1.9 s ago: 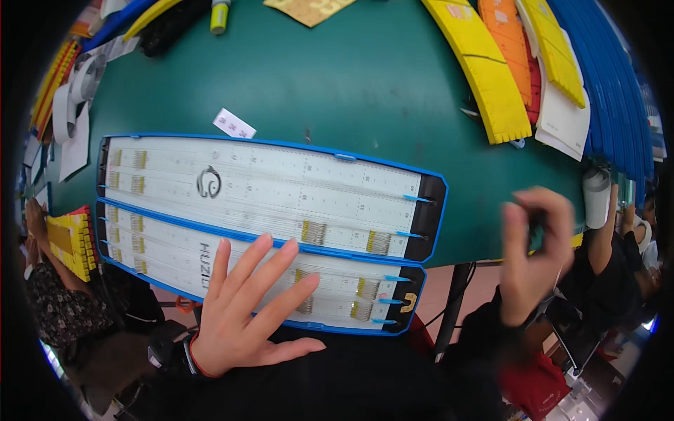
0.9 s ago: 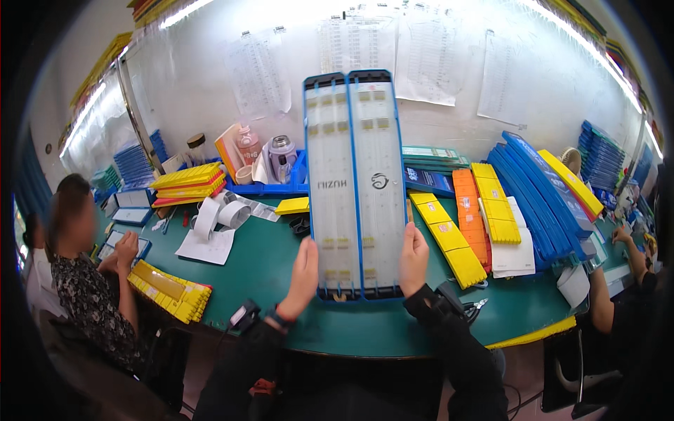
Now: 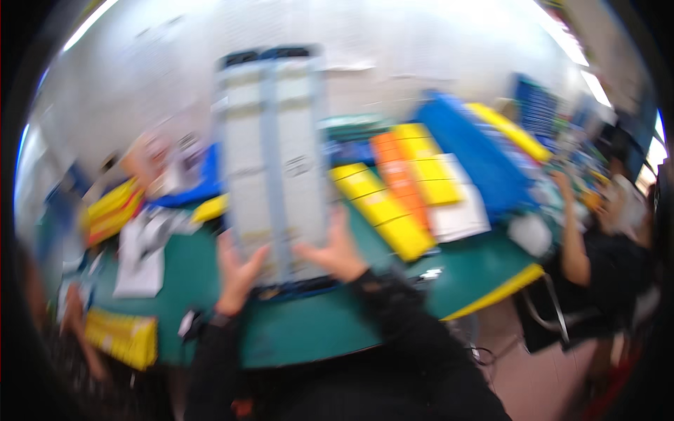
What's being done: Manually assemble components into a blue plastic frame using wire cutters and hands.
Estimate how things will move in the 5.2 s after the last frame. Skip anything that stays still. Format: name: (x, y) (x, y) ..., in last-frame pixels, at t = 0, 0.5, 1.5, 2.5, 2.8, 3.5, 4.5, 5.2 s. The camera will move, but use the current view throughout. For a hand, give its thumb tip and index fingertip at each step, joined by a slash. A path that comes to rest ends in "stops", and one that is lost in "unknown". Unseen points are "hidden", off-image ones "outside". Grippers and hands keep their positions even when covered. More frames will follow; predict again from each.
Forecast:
blue-framed fishing hook case: (274, 174) (262, 173) (279, 176) (262, 305) (274, 333) (277, 326) (282, 333) (282, 333)
black-handled wire cutters: (423, 279) (423, 279) (423, 279) (423, 279) (423, 279) (366, 280) (344, 301) (345, 303)
left hand: (264, 249)/(242, 228) (247, 250)/(225, 227) (267, 255)/(248, 236) (266, 372)/(273, 335) (289, 389)/(286, 355) (334, 371)/(316, 343) (340, 368)/(315, 353) (340, 365)/(313, 353)
right hand: (295, 248)/(327, 201) (279, 247)/(311, 204) (300, 238)/(322, 203) (371, 243)/(354, 228) (429, 305)/(415, 268) (370, 286)/(385, 255) (349, 278)/(362, 282) (350, 281)/(364, 284)

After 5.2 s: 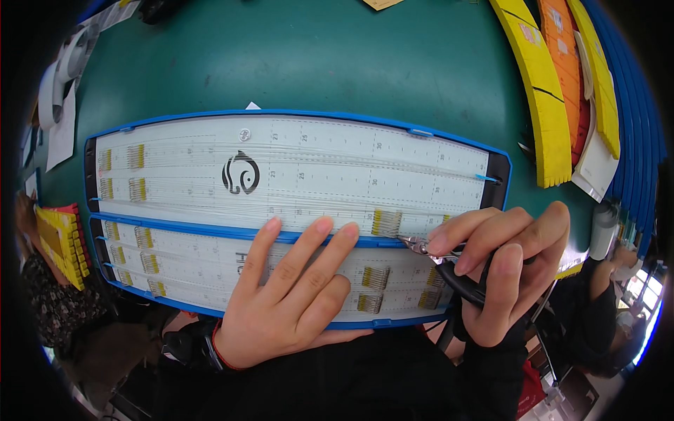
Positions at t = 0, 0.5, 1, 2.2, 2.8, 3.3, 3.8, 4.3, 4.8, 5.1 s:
black-handled wire cutters: (454, 264) (457, 261) (455, 258) (456, 262) (456, 256) (456, 254) stops
right hand: (516, 251)/(516, 245) (522, 247)/(517, 245) (522, 235)/(518, 239) (521, 245)/(519, 243) (524, 243)/(518, 241) (523, 236)/(516, 237) (520, 240)/(522, 227) (535, 241)/(524, 233) (535, 241)/(522, 233) (531, 232)/(518, 231)

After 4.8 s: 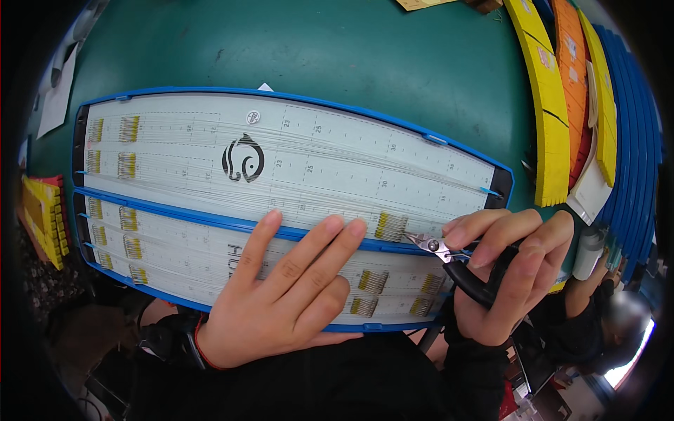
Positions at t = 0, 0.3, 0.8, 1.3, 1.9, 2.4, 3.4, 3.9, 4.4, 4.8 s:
black-handled wire cutters: (459, 263) (460, 260) (467, 261) (461, 259) (467, 259) (463, 257) (463, 255) (464, 254) (472, 255) (470, 250)
right hand: (541, 257)/(526, 248) (537, 248)/(521, 246) (547, 253)/(530, 249) (537, 248)/(527, 234) (546, 251)/(531, 248) (535, 249)/(526, 233) (543, 249)/(531, 234) (537, 246)/(529, 232) (547, 247)/(537, 236) (547, 243)/(530, 241)

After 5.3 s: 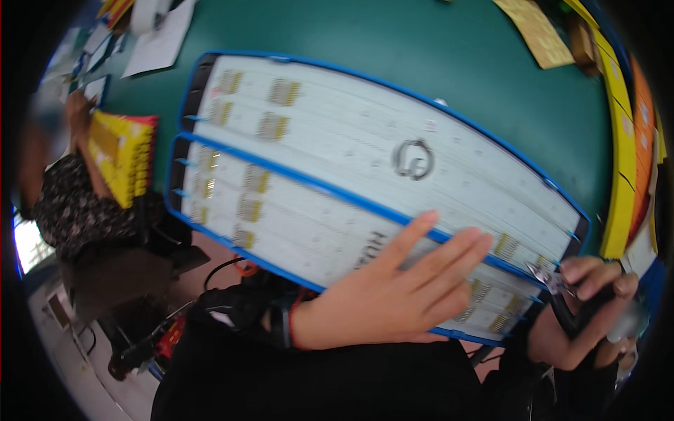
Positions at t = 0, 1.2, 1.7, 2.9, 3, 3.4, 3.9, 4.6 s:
black-handled wire cutters: (563, 293) (352, 374) (352, 374) (336, 377) (335, 376) (332, 373) (329, 376) (377, 378)
left hand: (448, 323)/(430, 287) (442, 318)/(455, 273) (443, 319)/(458, 274) (446, 318)/(458, 273) (446, 318)/(458, 273) (446, 318)/(459, 272) (446, 316)/(459, 271) (445, 312)/(456, 266)
right hand: (615, 307)/(612, 281) (344, 381)/(302, 332) (346, 381)/(307, 330) (325, 371)/(291, 326) (321, 371)/(291, 332) (321, 367)/(288, 324) (319, 364)/(282, 317) (360, 374)/(341, 336)

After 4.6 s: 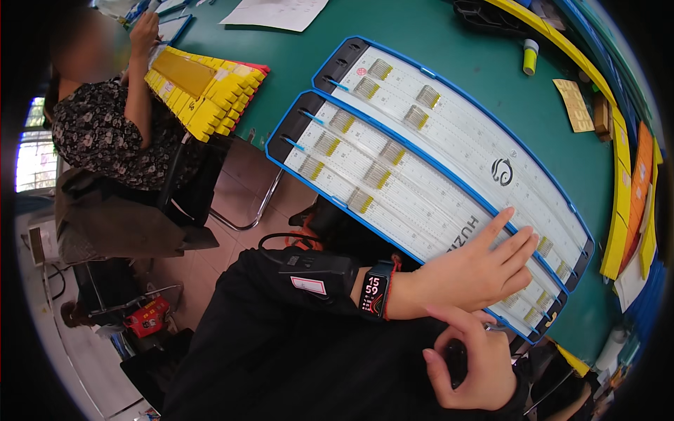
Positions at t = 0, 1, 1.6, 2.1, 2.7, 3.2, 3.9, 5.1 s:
black-handled wire cutters: (459, 353) (581, 276) stops
left hand: (491, 312)/(511, 266) (491, 329)/(482, 284) unknown
right hand: (431, 358)/(437, 308) (604, 273)/(603, 274) (600, 270)/(601, 272) (600, 265)/(600, 272) (600, 264)/(600, 272) (604, 266)/(602, 271) (602, 262)/(600, 271) (599, 263)/(598, 273)

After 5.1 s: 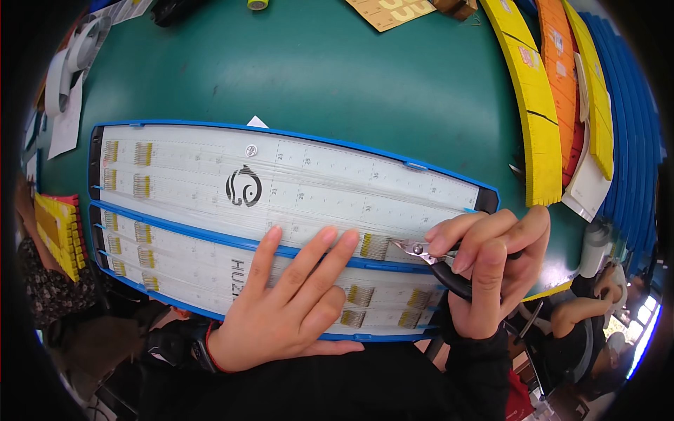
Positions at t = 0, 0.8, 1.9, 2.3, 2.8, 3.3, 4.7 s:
black-handled wire cutters: (445, 265) (448, 263) (453, 265) (451, 264) (448, 263) hidden (524, 232)
left hand: (358, 339)/(320, 303) (360, 338)/(320, 302) (361, 340)/(323, 302) (360, 343)/(317, 307) (359, 339)/(323, 302) (351, 357)/(314, 321) outside
right hand: (490, 243)/(504, 243) (490, 254)/(506, 244) (507, 254)/(509, 241) (497, 248)/(507, 238) (500, 242)/(507, 240) (539, 251)/(557, 239) (543, 36)/(488, 4)

